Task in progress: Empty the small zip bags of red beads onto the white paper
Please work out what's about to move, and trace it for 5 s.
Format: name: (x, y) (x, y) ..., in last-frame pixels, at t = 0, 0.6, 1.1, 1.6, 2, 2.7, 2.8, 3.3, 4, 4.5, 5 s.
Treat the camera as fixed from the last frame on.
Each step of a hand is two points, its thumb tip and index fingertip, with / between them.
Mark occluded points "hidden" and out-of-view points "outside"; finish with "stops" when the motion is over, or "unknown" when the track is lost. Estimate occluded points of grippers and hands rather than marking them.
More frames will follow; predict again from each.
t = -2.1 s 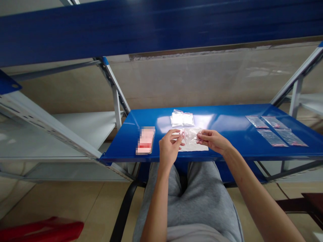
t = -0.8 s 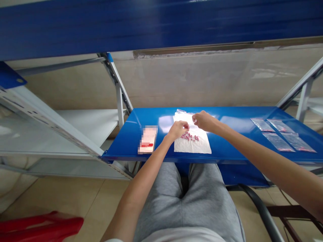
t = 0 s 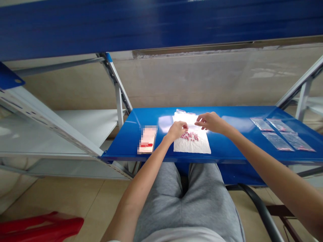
small clear zip bag: (192, 125) (195, 123) (200, 115) (191, 116) (194, 118) (191, 117) stops
small clear zip bag: (278, 141) (278, 141) (278, 141) (278, 141) (278, 141) (274, 137) (270, 139) (235, 133) (200, 142) (199, 143) (197, 141)
left hand: (185, 130)/(188, 130) (187, 127)/(189, 127) (193, 115)/(192, 113) (188, 112)/(190, 108) (193, 109)/(195, 105) (261, 134)/(258, 135) (257, 135)/(255, 137) (229, 142)/(224, 131) (202, 143)/(201, 142) (197, 143)/(196, 148) (188, 142)/(192, 142)
right hand: (195, 124)/(198, 126) (202, 120)/(201, 123) (207, 117)/(205, 120) (198, 119)/(199, 113) (199, 118)/(198, 118) (268, 148)/(262, 143) (263, 149)/(257, 145) (227, 135)/(224, 140) (202, 140)/(200, 143) (199, 140)/(201, 146) (203, 141)/(209, 148)

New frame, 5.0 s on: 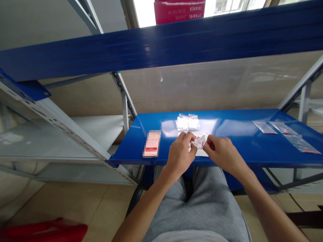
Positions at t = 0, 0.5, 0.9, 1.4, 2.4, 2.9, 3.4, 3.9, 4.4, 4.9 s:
small clear zip bag: (199, 143) (199, 144) (197, 142) (203, 140) (204, 134) stops
left hand: (191, 144)/(195, 144) (196, 143)/(197, 142) (193, 141)/(193, 135) (200, 145)/(198, 138) (199, 133)/(202, 134) stops
right hand: (206, 143)/(211, 150) (203, 141)/(208, 149) (204, 139)/(200, 141) (209, 143)/(208, 142) (211, 133)/(209, 134) (207, 132)/(207, 133) (207, 125)/(210, 133) (210, 131)/(212, 134) (208, 135)/(210, 136) (209, 139)/(209, 140)

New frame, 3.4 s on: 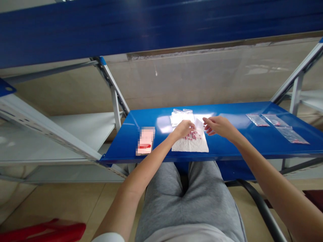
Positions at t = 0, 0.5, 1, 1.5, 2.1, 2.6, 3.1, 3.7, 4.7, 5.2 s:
small clear zip bag: (199, 126) (200, 127) (199, 127) (200, 128) (200, 127) (202, 125) (205, 126) (202, 116) (200, 119) (200, 119)
small clear zip bag: (257, 120) (257, 120) (257, 120) (257, 120) (257, 120) (257, 120) (257, 120) (257, 120) (245, 131) (199, 137)
left hand: (193, 129)/(195, 131) (193, 129)/(196, 131) (193, 129)/(195, 131) (193, 130)/(196, 131) (193, 130)/(195, 131) (194, 127)/(197, 127) (197, 124)/(199, 119) (199, 112)/(203, 110) (241, 127)/(241, 128) (200, 139)/(202, 138)
right hand: (202, 120)/(204, 128) (205, 126)/(206, 129) (203, 130)/(205, 132) (203, 135)/(204, 135) (203, 135)/(203, 132) (204, 133)/(205, 131) (208, 124)/(212, 121) (204, 119)/(203, 117) (243, 137)/(240, 138) (197, 135)/(198, 139)

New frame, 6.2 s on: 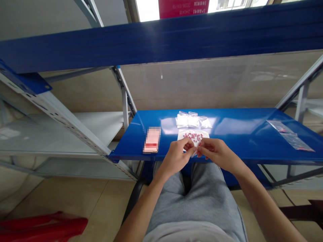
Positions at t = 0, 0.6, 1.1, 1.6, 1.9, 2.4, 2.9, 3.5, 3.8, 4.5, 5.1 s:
small clear zip bag: (195, 151) (199, 148) (195, 148) (197, 143) (201, 142) (213, 130) (208, 130) (205, 131) stops
left hand: (196, 148)/(194, 151) (190, 149)/(193, 150) (193, 148)/(198, 145) (190, 144)/(191, 140) (195, 140)/(195, 132) (209, 129)/(210, 127) (203, 130)/(205, 130) (201, 131)/(204, 132) stops
right hand: (198, 149)/(200, 155) (204, 149)/(210, 156) (203, 139)/(203, 140) (200, 144)/(199, 146) (207, 141)/(208, 143) (215, 129)/(219, 131) (212, 130)/(211, 132) (207, 129)/(208, 132) (206, 127)/(208, 132) (207, 127)/(210, 129) (208, 126)/(209, 127)

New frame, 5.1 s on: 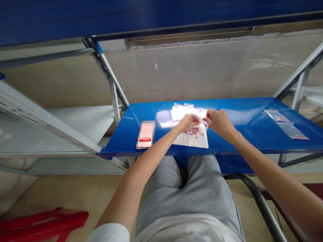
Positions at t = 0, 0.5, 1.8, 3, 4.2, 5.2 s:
small clear zip bag: (202, 124) (202, 124) (203, 124) (209, 122) (217, 123) (202, 111)
left hand: (198, 124)/(200, 125) (198, 123)/(200, 125) (198, 124)/(200, 124) (196, 142)/(200, 144) (198, 132)/(196, 128) (198, 104)/(203, 102)
right hand: (205, 118)/(206, 120) (204, 124)/(206, 122) (206, 127)/(206, 128) (208, 125)/(207, 124) (212, 126)/(219, 126) (204, 112)/(203, 112)

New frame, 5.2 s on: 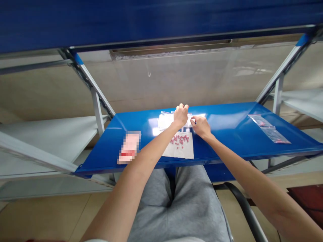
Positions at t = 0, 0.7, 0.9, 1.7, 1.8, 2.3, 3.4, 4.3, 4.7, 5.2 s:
small clear zip bag: (276, 136) (269, 132) (254, 139) (160, 157) (159, 157) (167, 170) (168, 163) (164, 156) (163, 157) (162, 156)
left hand: (185, 112)/(190, 110) (257, 129)/(254, 130) (249, 132)/(245, 138) (174, 152)/(173, 156) (178, 152)/(173, 156) (186, 166)/(182, 168) (166, 156)/(166, 160) (170, 159)/(172, 153) (165, 157)/(169, 149) (159, 157)/(164, 145)
right hand: (192, 120)/(191, 120) (270, 141)/(264, 138) (257, 147)/(250, 143) (168, 149)/(170, 156) (169, 150)/(173, 158) (176, 163)/(171, 166) (184, 158)/(187, 164) (180, 147)/(177, 144) (175, 151)/(175, 150) (177, 155)/(175, 150)

